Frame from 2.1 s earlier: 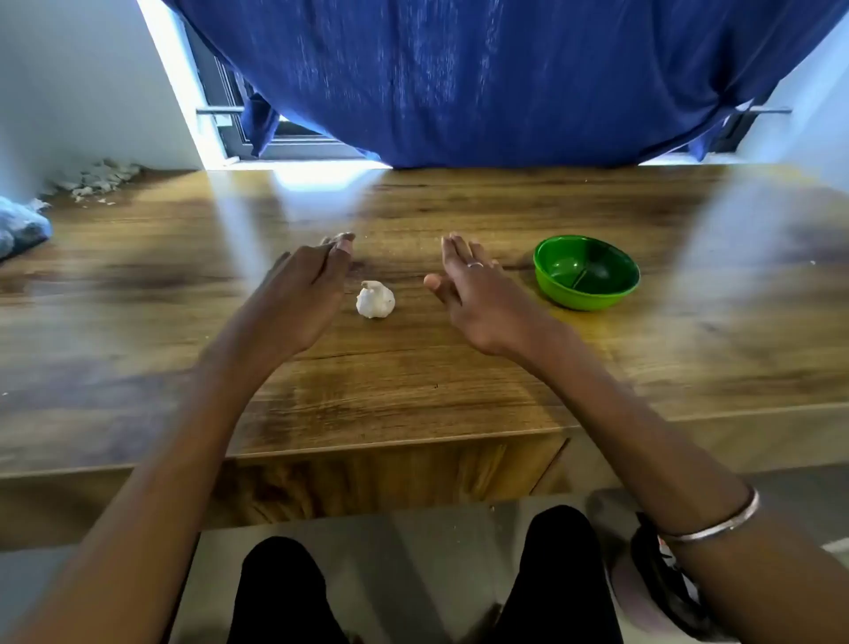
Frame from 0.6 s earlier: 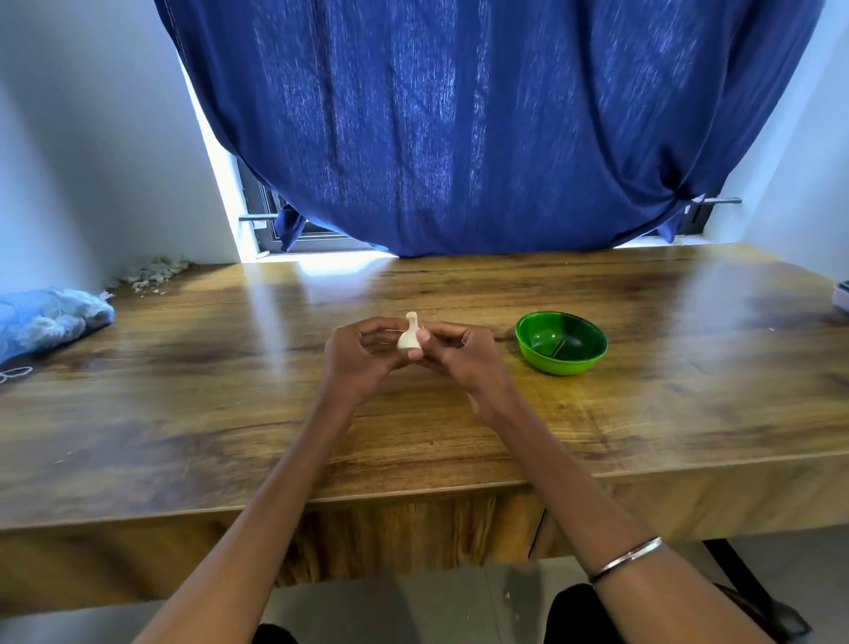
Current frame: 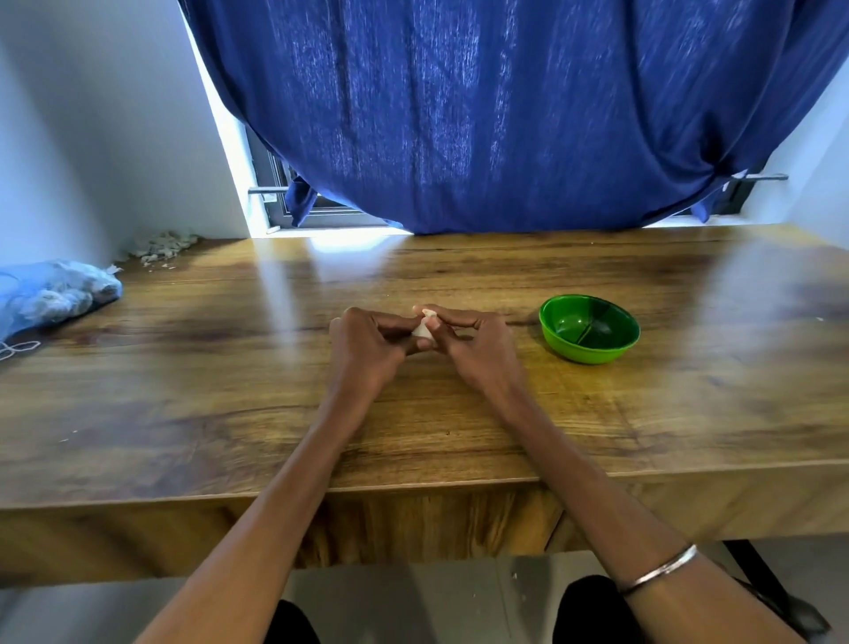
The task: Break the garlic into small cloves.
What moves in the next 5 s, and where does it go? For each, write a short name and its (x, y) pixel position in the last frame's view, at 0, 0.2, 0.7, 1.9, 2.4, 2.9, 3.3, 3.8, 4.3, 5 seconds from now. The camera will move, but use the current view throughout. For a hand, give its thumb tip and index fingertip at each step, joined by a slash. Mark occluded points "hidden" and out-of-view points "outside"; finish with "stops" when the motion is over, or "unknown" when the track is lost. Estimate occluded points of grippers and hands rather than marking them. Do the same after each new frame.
white garlic bulb: (424, 327) (432, 329) (434, 332) (399, 314) (424, 327) (425, 330) (443, 323) (434, 326) (421, 337) (418, 332)
left hand: (433, 338)/(416, 314) (427, 332)/(416, 316) (432, 331)/(432, 316) (400, 321)/(394, 311) (422, 321)/(419, 317) (414, 327)/(412, 323) (399, 340)/(411, 312) (437, 329)/(426, 311) (422, 331)/(416, 332) (416, 324)/(415, 326)
right hand: (429, 318)/(428, 303) (431, 317)/(434, 306) (433, 323)/(441, 315) (452, 339)/(454, 328) (427, 319)/(430, 295) (437, 314)/(432, 301) (453, 318)/(437, 312) (435, 314)/(438, 302) (426, 335)/(428, 315) (433, 331)/(432, 314)

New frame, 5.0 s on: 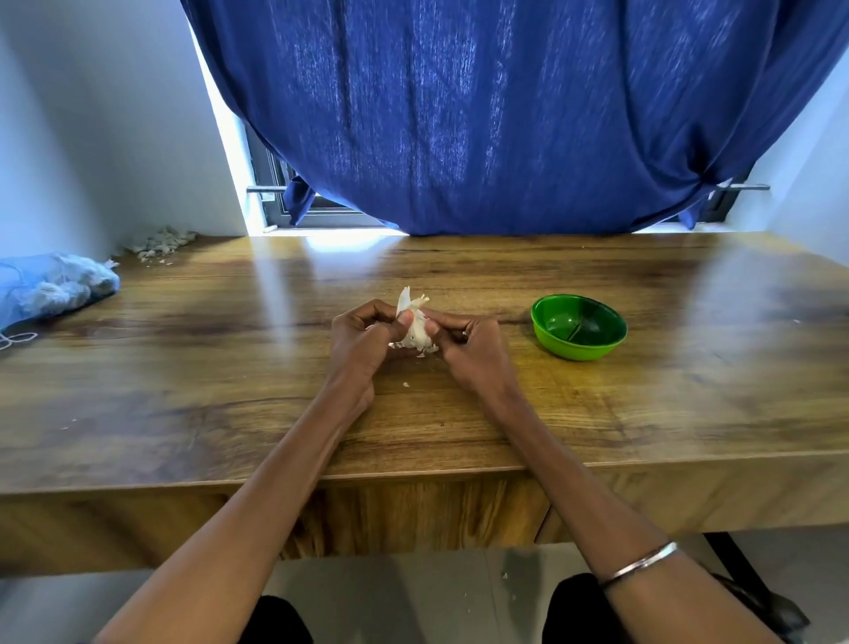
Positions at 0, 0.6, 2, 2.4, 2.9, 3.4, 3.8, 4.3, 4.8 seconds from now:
white garlic bulb: (414, 327) (419, 328) (428, 318) (433, 330) (426, 325) (420, 320) (424, 331) (421, 334) (426, 342)
left hand: (412, 320)/(411, 321) (409, 318)/(412, 321) (451, 330)/(435, 294) (420, 324)/(424, 306) (420, 312)/(420, 309) (440, 334)/(419, 311) (428, 336)/(424, 309) (434, 345)/(426, 327) (436, 356)/(423, 341)
right hand: (429, 327)/(428, 311) (418, 337)/(427, 312) (439, 307)/(435, 309) (433, 318)/(421, 313) (436, 309)/(419, 299) (434, 309)/(425, 301) (434, 322)/(425, 308) (430, 313)/(419, 313) (435, 320)/(427, 320)

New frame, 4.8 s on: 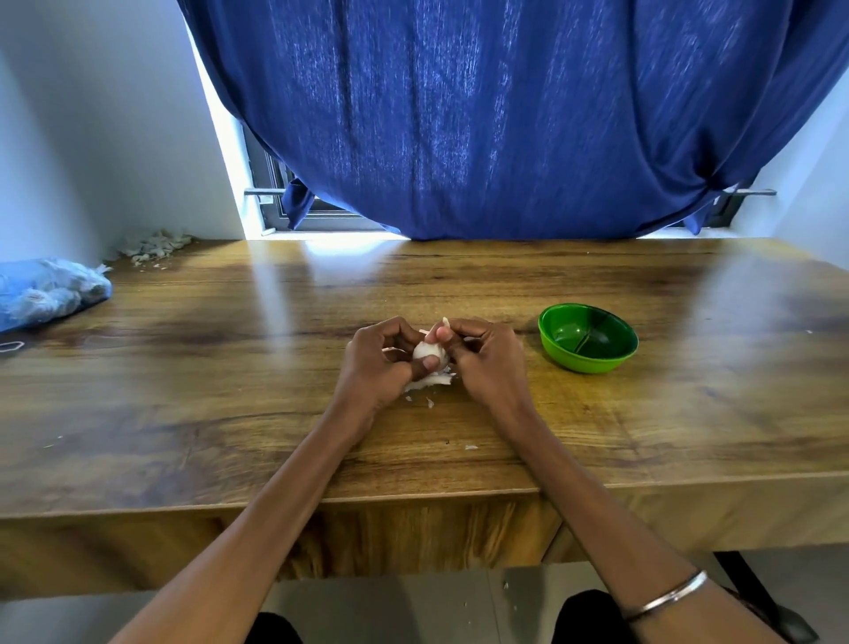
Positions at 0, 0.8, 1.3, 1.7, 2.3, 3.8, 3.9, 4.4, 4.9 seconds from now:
white garlic bulb: (430, 353) (439, 333) (420, 326) (422, 332) (429, 330) (421, 338) stops
left hand: (440, 368)/(426, 353) (424, 326)/(422, 301) (440, 337)/(410, 326) (424, 337)/(414, 307) (421, 337)/(417, 334) (423, 334)/(426, 336) (423, 334)/(426, 333) (433, 318)/(427, 313) (421, 321)/(418, 334)
right hand: (439, 331)/(430, 331) (456, 322)/(444, 311) (434, 329)/(431, 317) (426, 335)/(416, 330) (426, 344)/(417, 320) (427, 347)/(422, 320) (428, 346)/(420, 321) (432, 350)/(413, 338) (426, 341)/(408, 338)

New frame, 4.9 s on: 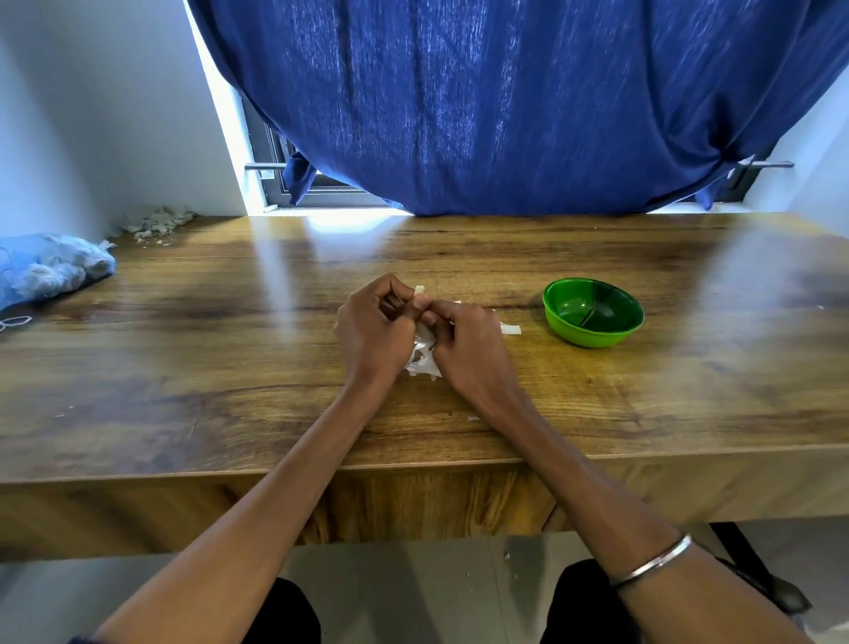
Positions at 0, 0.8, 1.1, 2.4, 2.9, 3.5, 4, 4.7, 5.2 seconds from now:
white garlic bulb: (421, 312) (430, 319) (422, 317) (430, 322) (416, 314) (429, 313) (428, 312) (443, 309) (433, 309)
left hand: (424, 294)/(420, 307) (414, 295)/(414, 296) (408, 291)/(405, 291) (414, 294)/(420, 293) (405, 285)/(402, 281) (432, 293)/(428, 282) (441, 320)/(428, 307) (419, 318)/(425, 298) (451, 312)/(436, 297)
right hand: (429, 315)/(411, 312) (458, 297)/(437, 300) (447, 303)/(437, 287) (451, 307)/(445, 298) (446, 298)/(433, 289) (432, 300)/(437, 284) (439, 306)/(439, 290) (457, 301)/(458, 291) (444, 310)/(441, 297)

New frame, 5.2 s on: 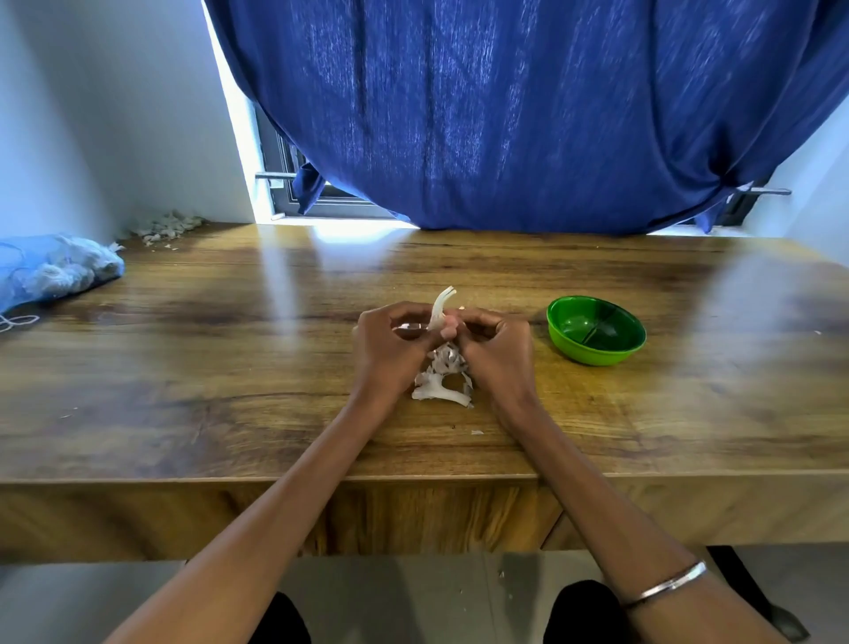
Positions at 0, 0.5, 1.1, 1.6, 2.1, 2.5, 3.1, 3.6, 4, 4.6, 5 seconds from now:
left hand: (457, 326)/(442, 310) (449, 333)/(430, 316) (428, 323)/(425, 304) (445, 325)/(434, 317) (436, 330)/(435, 321) (423, 328)/(432, 315) (445, 324)/(438, 305) (437, 334)/(441, 323) (431, 322)/(433, 315) (445, 316)/(448, 308) (446, 321)/(439, 311)

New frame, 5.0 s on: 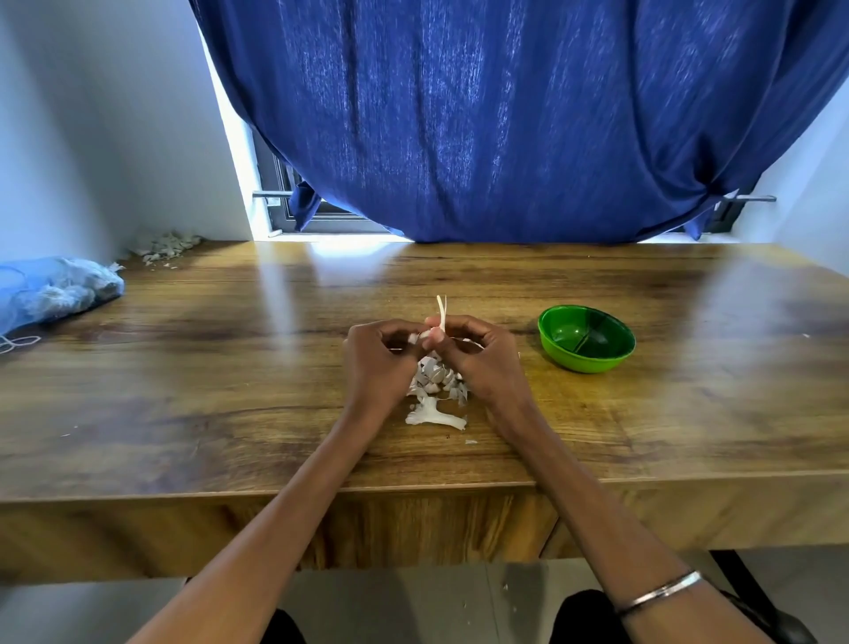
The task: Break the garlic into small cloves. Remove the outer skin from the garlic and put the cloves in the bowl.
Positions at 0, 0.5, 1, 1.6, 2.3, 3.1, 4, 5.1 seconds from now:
white garlic bulb: (435, 337) (437, 342) (447, 331) (438, 341) (437, 337) (432, 342) (429, 354) (429, 354)
left hand: (439, 333)/(432, 323) (424, 332)/(424, 325) (456, 326)/(446, 308) (447, 349)/(438, 339) (423, 326)/(427, 320) (424, 327)/(419, 324) (405, 325)/(405, 315) (379, 349)/(415, 344)
right hand: (431, 332)/(430, 322) (438, 334)/(437, 325) (446, 328)/(445, 318) (430, 346)/(441, 337) (443, 332)/(441, 330) (444, 344)/(427, 315) (450, 348)/(459, 309) (420, 408)/(426, 379)

